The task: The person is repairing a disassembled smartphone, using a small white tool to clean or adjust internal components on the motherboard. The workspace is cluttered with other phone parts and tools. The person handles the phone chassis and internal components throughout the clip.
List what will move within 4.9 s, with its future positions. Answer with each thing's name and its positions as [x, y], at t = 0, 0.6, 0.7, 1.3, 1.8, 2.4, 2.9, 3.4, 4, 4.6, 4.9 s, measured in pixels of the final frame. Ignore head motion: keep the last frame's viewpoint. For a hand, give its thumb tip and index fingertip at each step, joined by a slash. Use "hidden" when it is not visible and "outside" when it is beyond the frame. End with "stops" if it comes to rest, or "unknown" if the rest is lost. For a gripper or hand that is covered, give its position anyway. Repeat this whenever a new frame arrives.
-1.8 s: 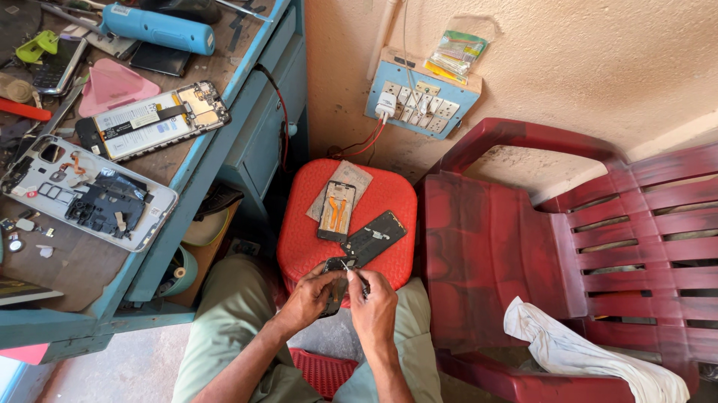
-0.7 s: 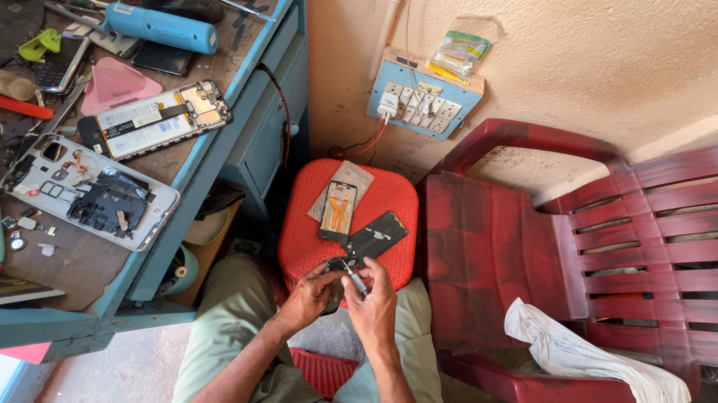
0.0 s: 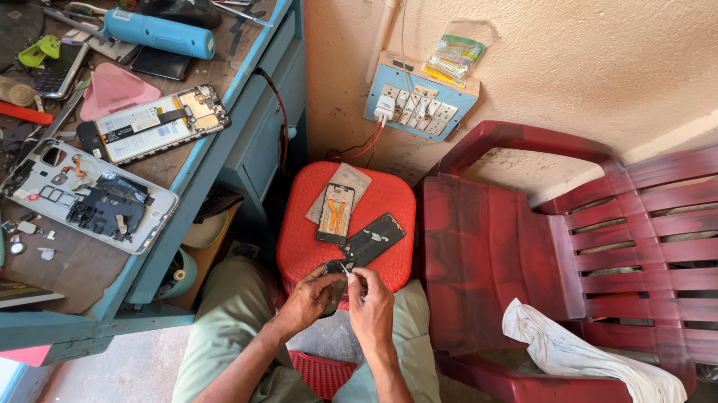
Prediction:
phone chassis with orange flex cables: [333, 290] [333, 290] [332, 290] [313, 274] [313, 277] [317, 276] [317, 278] [318, 279] [332, 283] stops
small white precision screwdriver: [356, 280] [356, 281] [354, 282] [390, 272] [401, 249] [390, 234] [406, 231] [397, 247] [365, 268] [356, 281] [354, 281]
left hand: [324, 292]/[344, 276] [325, 293]/[344, 276] [327, 290]/[343, 274] [307, 257]/[318, 251] [308, 260]/[321, 255] [313, 262]/[325, 255] [316, 263]/[327, 255] [317, 264]/[329, 257] [334, 268]/[343, 261] [334, 268]/[342, 265] [332, 267]/[341, 267]
right hand: [350, 275]/[355, 271] [352, 274]/[358, 269] [346, 279]/[361, 267] [385, 273]/[392, 268] [396, 257]/[401, 249] [384, 236]/[392, 235] [396, 234]/[405, 230] [391, 248]/[399, 243] [365, 275]/[371, 267] [356, 283]/[356, 279] [357, 284]/[358, 279]

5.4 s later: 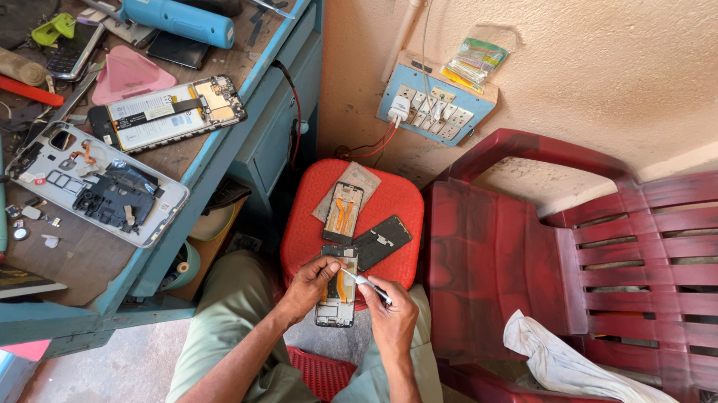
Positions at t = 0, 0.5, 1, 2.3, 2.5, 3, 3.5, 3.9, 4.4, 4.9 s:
left hand: [336, 265]/[345, 270] [338, 266]/[345, 271] [336, 267]/[344, 270] [339, 280]/[352, 268] [336, 283]/[352, 268] [333, 287]/[352, 271] stops

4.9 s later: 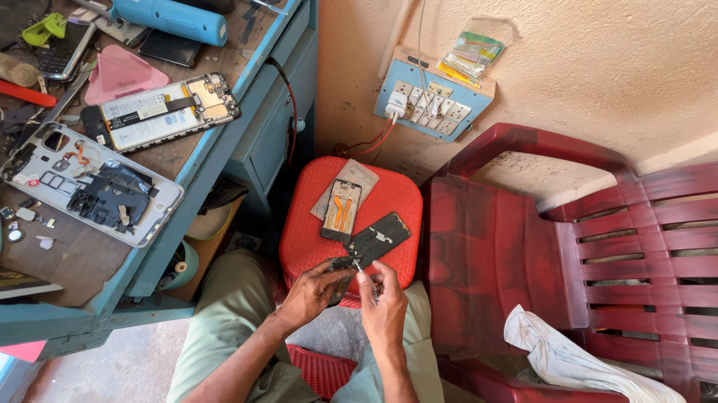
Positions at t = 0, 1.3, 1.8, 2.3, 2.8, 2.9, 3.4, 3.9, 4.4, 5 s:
phone chassis with orange flex cables: [338, 284] [336, 289] [337, 298] [344, 264] [321, 244] [324, 246] [332, 254] [332, 255] [338, 257] [340, 259]
small white precision screwdriver: [365, 276] [384, 261] [388, 279] [385, 301] [368, 277] [388, 273] [391, 243] [395, 244] [359, 279] [359, 275]
left hand: [332, 288]/[353, 269] [338, 272]/[344, 251] [341, 279]/[327, 235] [295, 255]/[335, 238] [311, 249]/[316, 234] [311, 251]/[315, 233] [327, 256]/[325, 234] [328, 258]/[321, 230] [335, 264]/[342, 253] [334, 259]/[343, 261]
right hand: [362, 274]/[374, 264] [385, 272]/[388, 264] [366, 273]/[369, 267] [387, 273]/[382, 276] [357, 281]/[357, 291] [375, 272]/[375, 277] [386, 242]/[393, 237] [388, 242]/[395, 237] [365, 271]/[356, 273] [361, 276]/[361, 272]

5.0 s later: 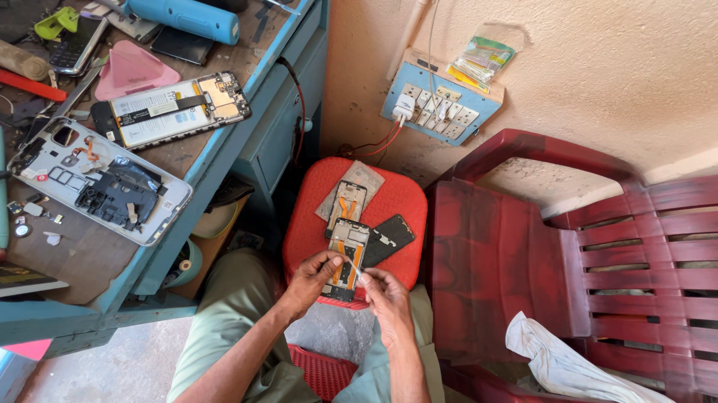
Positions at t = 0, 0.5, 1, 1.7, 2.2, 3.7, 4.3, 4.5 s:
phone chassis with orange flex cables: [344, 260] [343, 258] [342, 258] [343, 263] [344, 263] [337, 245] stops
small white precision screwdriver: [363, 276] [367, 276] [367, 278] [370, 282] [369, 282] [363, 293] stops
left hand: [339, 260]/[347, 261] [342, 264]/[346, 264] [340, 263]/[345, 263] [341, 269]/[346, 268] [343, 270]/[349, 267] [340, 270]/[341, 240] [328, 285]/[341, 237] [327, 285]/[342, 239]
right hand: [365, 277]/[365, 273] [366, 281]/[369, 272] [366, 281]/[367, 272] [364, 283]/[366, 273] [365, 280]/[366, 273] [356, 290]/[362, 283] stops

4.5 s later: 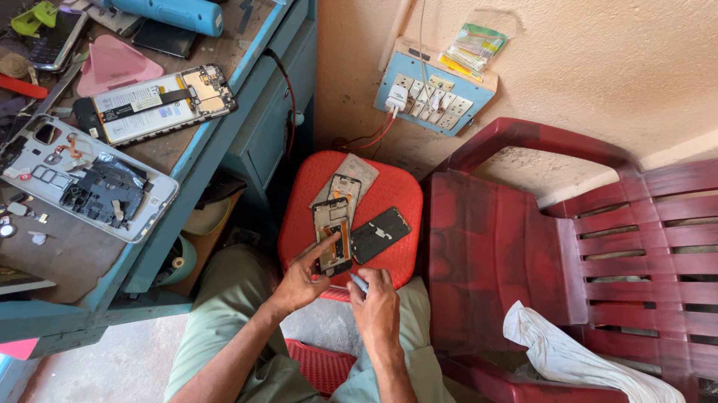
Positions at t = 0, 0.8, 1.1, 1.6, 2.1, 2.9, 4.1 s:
phone chassis with orange flex cables: [332, 236] [334, 238] [335, 239] [334, 242] [336, 246] [320, 240] [339, 272]
small white precision screwdriver: [359, 282] [358, 285] [358, 286] [363, 290] [360, 287] [369, 238] [386, 246]
left hand: [322, 279]/[337, 232] [325, 273]/[338, 233] [325, 273]/[338, 236] [325, 277]/[338, 238] [324, 277]/[339, 240] [310, 265]/[297, 212] [337, 276]/[333, 246]
right hand: [351, 281]/[362, 273] [349, 281]/[364, 268] [350, 282]/[363, 270] [349, 284]/[362, 273] [351, 283]/[359, 280] [368, 240]/[370, 230] [364, 250]/[369, 248]

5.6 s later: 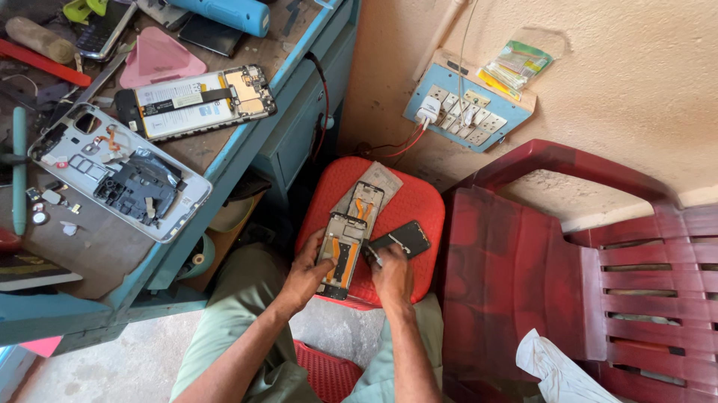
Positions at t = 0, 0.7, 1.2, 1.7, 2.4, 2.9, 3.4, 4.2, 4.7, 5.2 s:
phone chassis with orange flex cables: [340, 256] [341, 259] [344, 262] [351, 270] [354, 273] [352, 273] [353, 272] [323, 244] [333, 253] [338, 257]
small white precision screwdriver: [376, 255] [367, 253] [402, 237] [371, 230] [379, 241] [375, 240] [386, 232] [407, 259] [374, 258] [399, 251]
left hand: [333, 261]/[328, 230] [335, 263]/[330, 231] [338, 266]/[335, 233] [344, 275]/[343, 242] [347, 277]/[348, 244] [347, 277]/[346, 243] [348, 276]/[347, 243] [316, 251]/[314, 220] [328, 258]/[324, 227] [332, 260]/[327, 229]
right hand: [376, 261]/[378, 253] [380, 260]/[371, 251] [386, 235]/[384, 235] [365, 232]/[368, 229] [367, 240]/[370, 231] [361, 240]/[369, 232] [370, 231]/[378, 226] [399, 257]/[400, 255] [374, 262]/[375, 256] [381, 252]/[383, 251]

